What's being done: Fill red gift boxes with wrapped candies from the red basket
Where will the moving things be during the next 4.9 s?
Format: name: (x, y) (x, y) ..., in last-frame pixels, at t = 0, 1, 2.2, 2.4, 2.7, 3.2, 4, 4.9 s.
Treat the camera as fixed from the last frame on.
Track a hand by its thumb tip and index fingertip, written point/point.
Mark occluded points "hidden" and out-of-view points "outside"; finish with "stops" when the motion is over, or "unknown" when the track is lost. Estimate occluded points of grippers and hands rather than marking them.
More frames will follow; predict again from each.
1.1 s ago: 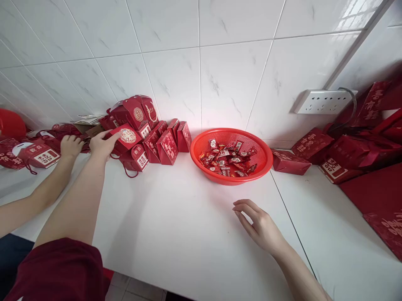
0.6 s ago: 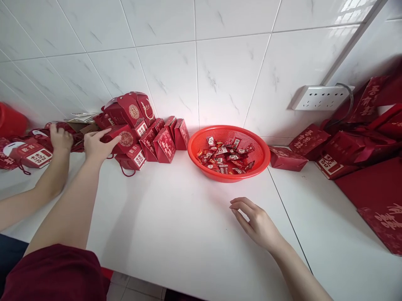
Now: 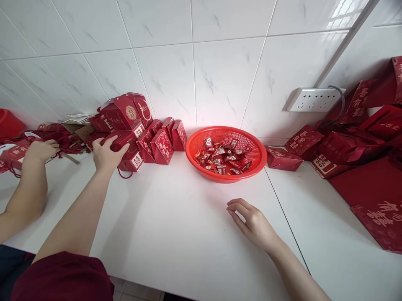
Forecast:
small red floral gift box with gold characters: (284, 159) (284, 159) (286, 181) (289, 184) (294, 189) (278, 199) (249, 216) (230, 228)
left hand: (128, 144)/(116, 136) (160, 141)/(141, 127) unknown
right hand: (234, 211)/(229, 213) (264, 161)/(258, 160) (263, 192)/(258, 170) (265, 189)/(261, 168) (282, 175)/(275, 167) (309, 180)/(306, 183) (260, 201)/(241, 185) (239, 203)/(253, 218)

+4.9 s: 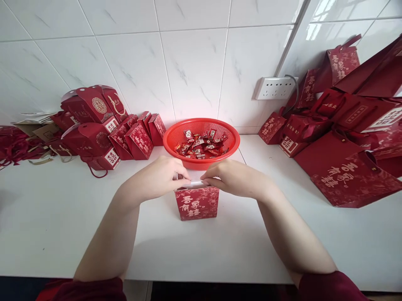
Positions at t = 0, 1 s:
left hand: (190, 180)/(188, 188) (191, 189)/(195, 186)
right hand: (207, 180)/(220, 191) (213, 199)/(197, 192)

